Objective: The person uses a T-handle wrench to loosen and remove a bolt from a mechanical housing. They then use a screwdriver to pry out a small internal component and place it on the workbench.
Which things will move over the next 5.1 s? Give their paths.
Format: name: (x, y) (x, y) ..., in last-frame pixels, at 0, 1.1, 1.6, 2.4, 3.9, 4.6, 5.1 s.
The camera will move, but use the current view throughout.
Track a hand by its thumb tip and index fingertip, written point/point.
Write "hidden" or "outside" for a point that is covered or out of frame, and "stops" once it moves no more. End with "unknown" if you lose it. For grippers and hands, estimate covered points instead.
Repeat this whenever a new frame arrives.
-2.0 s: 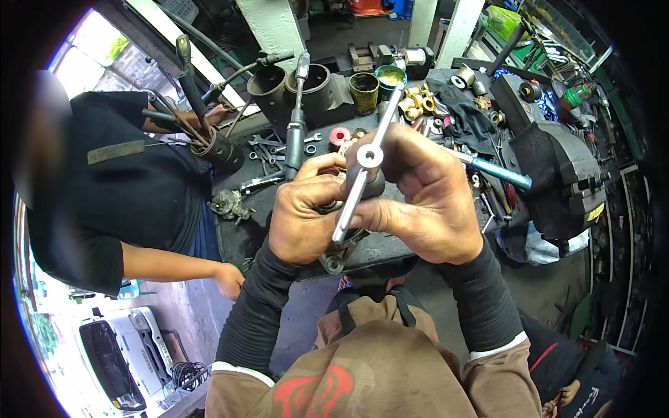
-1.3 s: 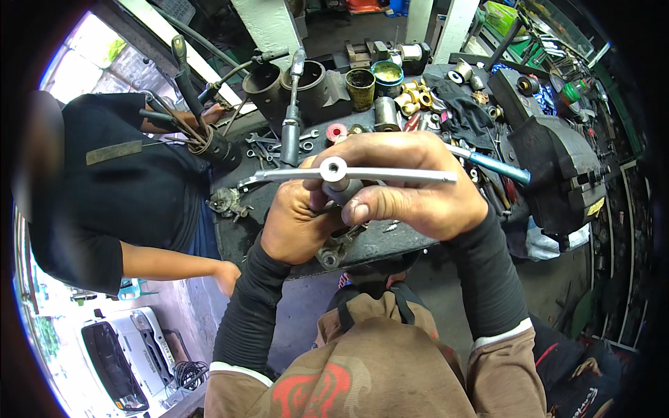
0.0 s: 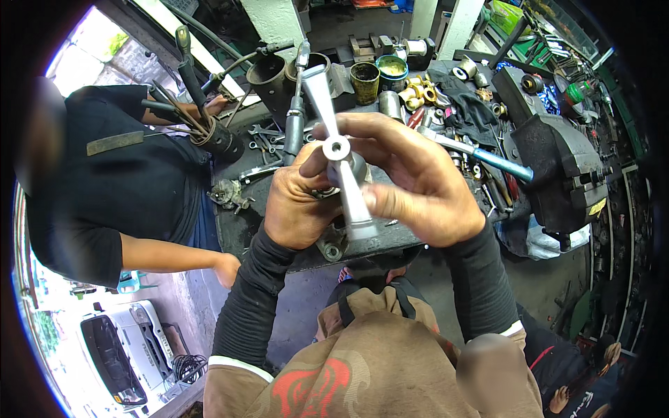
T-handle wrench with black grip: (343, 162) (345, 147) (365, 143) (356, 147) (360, 143) (371, 152) (343, 166)
right hand: (349, 207)/(326, 134) (368, 178)/(340, 133) (353, 192)/(339, 132) (346, 174)/(330, 122) (366, 166)/(357, 117) (354, 189)/(349, 121) (339, 206)/(306, 150)

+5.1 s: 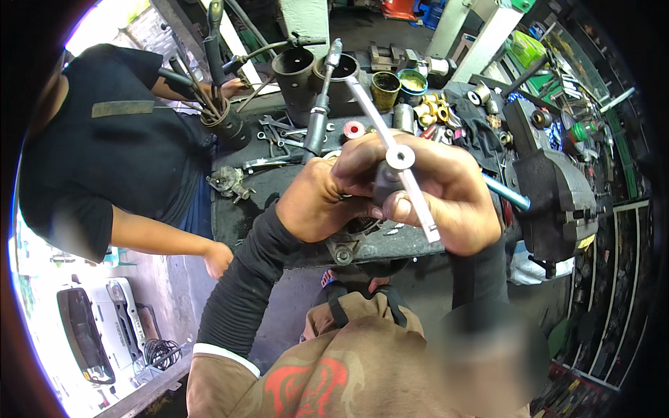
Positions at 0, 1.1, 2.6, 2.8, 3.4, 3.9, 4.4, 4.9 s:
T-handle wrench with black grip: (392, 178) (426, 173) (420, 146) (417, 149) (413, 147) (400, 166) (382, 162) (385, 154)
left hand: (377, 213)/(387, 196) (381, 213)/(394, 193) (390, 215)/(399, 195) (388, 208)/(397, 188) (381, 214)/(394, 181) (376, 217)/(379, 192) (371, 197)/(367, 191) (378, 210)/(369, 193)
right hand: (385, 216)/(353, 153) (360, 159)/(373, 146) (371, 155)/(370, 152) (371, 163)/(357, 145) (359, 181)/(379, 135) (401, 201)/(368, 130) (385, 212)/(366, 141) (399, 187)/(364, 125)

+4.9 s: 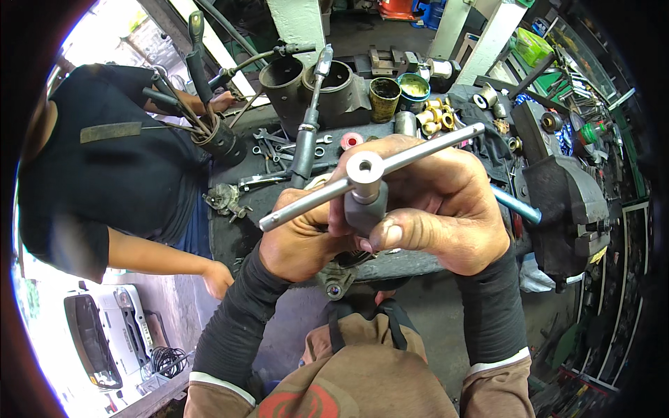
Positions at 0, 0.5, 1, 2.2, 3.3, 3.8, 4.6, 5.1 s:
T-handle wrench with black grip: (365, 195) (381, 207) (371, 194) (349, 195) (409, 232) (419, 224) (417, 228) (425, 225)
left hand: (371, 242)/(360, 225) (371, 239)/(366, 225) (370, 238)/(363, 224) (371, 240)/(364, 216) (372, 242)/(382, 225) (368, 241)/(372, 234) (380, 242)/(382, 219) (378, 241)/(382, 220)
right hand: (380, 243)/(343, 155) (376, 256)/(343, 183) (359, 257)/(340, 184) (346, 279)/(322, 188) (337, 240)/(369, 249) (345, 267)/(373, 247) (326, 218)/(355, 173) (323, 200)/(354, 174)

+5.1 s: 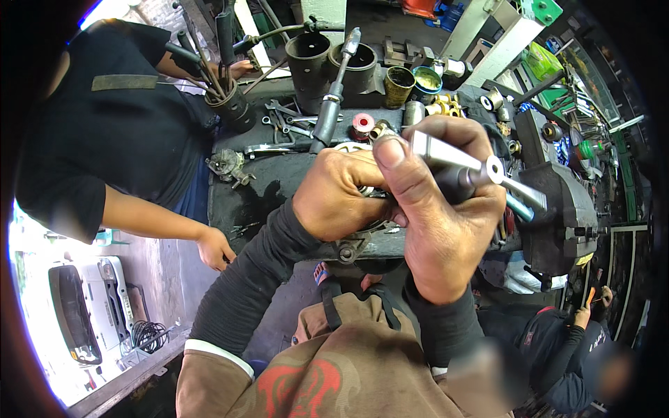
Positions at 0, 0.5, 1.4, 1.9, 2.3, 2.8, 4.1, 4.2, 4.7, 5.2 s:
T-handle wrench with black grip: (462, 180) (445, 178) (442, 161) (435, 164) (443, 158) (450, 158) (471, 148) (474, 144) (450, 152) (459, 166)
left hand: (396, 208)/(402, 188) (393, 197)/(394, 181) (393, 201)/(400, 181) (397, 204)/(403, 178) (399, 203)/(401, 186) (403, 215)/(409, 194) (406, 219)/(416, 198) (406, 217)/(412, 199) (396, 216)/(400, 199) (390, 196)/(396, 164)
right hand: (380, 145)/(401, 132) (354, 166)/(381, 145) (373, 158)/(388, 126) (362, 168)/(384, 130) (374, 174)/(365, 138) (373, 142)/(377, 140) (437, 170)/(424, 187) (431, 150)/(413, 169) (429, 180)/(412, 185) (420, 219)/(412, 209)

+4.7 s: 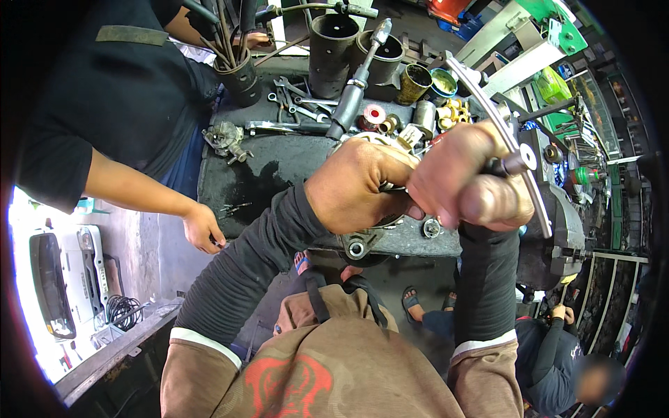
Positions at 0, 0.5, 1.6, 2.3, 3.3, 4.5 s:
T-handle wrench with black grip: (502, 165) (502, 179) (525, 184) (521, 186) (499, 197) (496, 165)
left hand: (409, 214)/(416, 198) (406, 194)/(419, 162) (362, 229)/(362, 202) (383, 227)/(398, 193) (406, 221)/(413, 202) (398, 209)/(414, 193)
right hand: (486, 190)/(452, 188) (464, 226)/(446, 212) (537, 153)/(522, 176) (547, 159)/(493, 195) (483, 202)/(470, 194) (439, 239)/(439, 213)

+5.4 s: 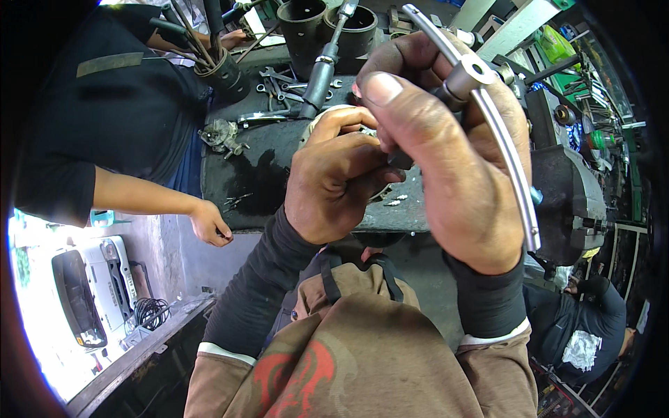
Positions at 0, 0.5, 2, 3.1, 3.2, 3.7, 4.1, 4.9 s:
T-handle wrench with black grip: (450, 96) (483, 70) (435, 148) (447, 157) stops
left hand: (394, 190)/(392, 165) (395, 176)/(398, 156) (335, 208)/(330, 188) (302, 216)/(302, 205) (308, 213)/(306, 204) (341, 205)/(338, 194) (360, 216)/(352, 205) (503, 259)/(508, 245)
right hand: (373, 56)/(353, 64) (430, 93)/(397, 122) (425, 158)/(433, 144) (410, 173)/(409, 152) (431, 184)/(434, 161) (529, 227)/(531, 220) (492, 217)/(495, 209) (489, 304)/(489, 305)

